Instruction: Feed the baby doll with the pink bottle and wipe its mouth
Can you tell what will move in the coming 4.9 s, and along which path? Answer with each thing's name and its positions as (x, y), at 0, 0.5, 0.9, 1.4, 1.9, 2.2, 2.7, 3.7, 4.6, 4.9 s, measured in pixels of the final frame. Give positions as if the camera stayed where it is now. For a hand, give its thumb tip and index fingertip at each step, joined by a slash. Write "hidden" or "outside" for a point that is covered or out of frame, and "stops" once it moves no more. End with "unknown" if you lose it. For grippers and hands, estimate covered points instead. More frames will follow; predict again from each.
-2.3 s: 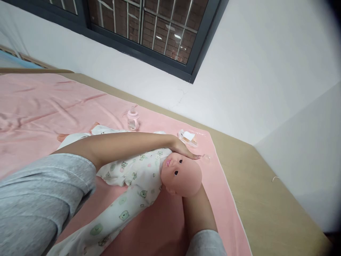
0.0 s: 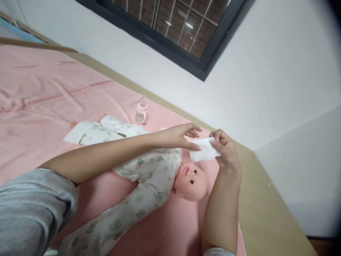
white wipe: (205, 149) (190, 152) (188, 146) (182, 151) (181, 168) (181, 170) (182, 170) (183, 165) (187, 162) (187, 161)
left hand: (202, 150)/(202, 132) (191, 158)/(189, 154) (190, 149)/(191, 145) (188, 152)/(184, 151) (183, 168)/(182, 170) (181, 169)/(178, 170) (180, 169)/(176, 168) (179, 164)/(175, 165) (181, 160)/(187, 167) (178, 158)/(187, 167)
right hand: (211, 141)/(216, 141) (200, 141)/(203, 135) (194, 137)/(200, 128) (202, 137)/(203, 135) (195, 146)/(195, 145) stops

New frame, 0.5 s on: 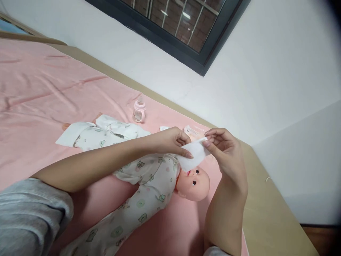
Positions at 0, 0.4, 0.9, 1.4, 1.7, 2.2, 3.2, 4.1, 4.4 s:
white wipe: (193, 154) (191, 147) (185, 152) (184, 169) (184, 172) (184, 172) (185, 166) (189, 162) (189, 161)
left hand: (194, 159)/(192, 154) (193, 151)/(195, 146) (191, 154)/(187, 152) (185, 169)/(184, 171) (183, 170)/(180, 171) (182, 170)/(178, 170) (181, 165)/(177, 167) (183, 160)/(189, 167) (180, 158)/(189, 168)
right hand: (204, 142)/(207, 136) (197, 138)/(203, 128) (203, 136)/(204, 133) (195, 144)/(196, 143) stops

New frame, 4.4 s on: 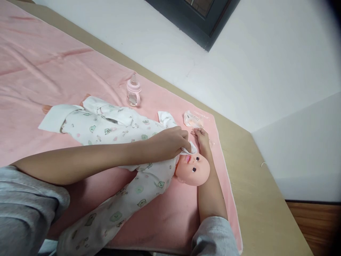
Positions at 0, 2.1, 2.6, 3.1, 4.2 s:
white wipe: (189, 149) hidden (187, 156) (187, 153) (189, 150)

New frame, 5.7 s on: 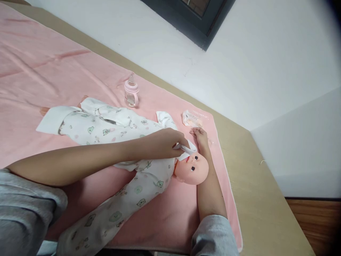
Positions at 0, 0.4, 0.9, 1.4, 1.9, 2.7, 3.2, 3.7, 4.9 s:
pink baby bottle: (132, 92) (132, 92) (132, 92) (132, 92) (132, 92) (131, 94) (133, 93) (132, 88) (179, 119)
clear bottle cap: (210, 142) (210, 142) (210, 142) (210, 142) (210, 142) (213, 128) (210, 144) hidden (204, 118)
white wipe: (187, 149) (183, 124) (172, 111) (163, 111) (191, 122) (194, 119) (194, 119) (194, 119) hidden
left hand: (180, 150)/(186, 157) (176, 131)/(185, 133) (168, 109)/(171, 111) (159, 107)/(157, 112) (127, 73)/(129, 64) (131, 100)/(132, 86) (132, 99)/(133, 85) (133, 93)/(131, 79) (177, 129)/(191, 101)
right hand: (194, 130)/(194, 129) (196, 128)/(196, 127) (178, 117)/(172, 120) (170, 112)/(166, 116) (193, 117)/(194, 117) (211, 127)/(213, 122) (205, 141)/(219, 142) unknown

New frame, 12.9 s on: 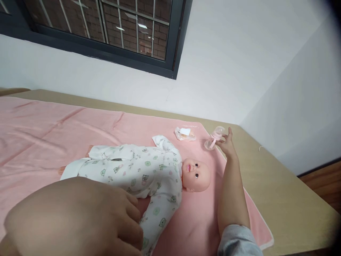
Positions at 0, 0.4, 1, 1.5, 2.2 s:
pink baby bottle: (214, 139) (207, 127) (171, 137) (168, 138) (167, 138)
clear bottle cap: (220, 132) (214, 116) (181, 125) (180, 127) (189, 127)
right hand: (211, 141)/(231, 128) (206, 131)/(229, 106) (168, 151)/(193, 108) (168, 152)/(193, 109) (188, 135)/(205, 108)

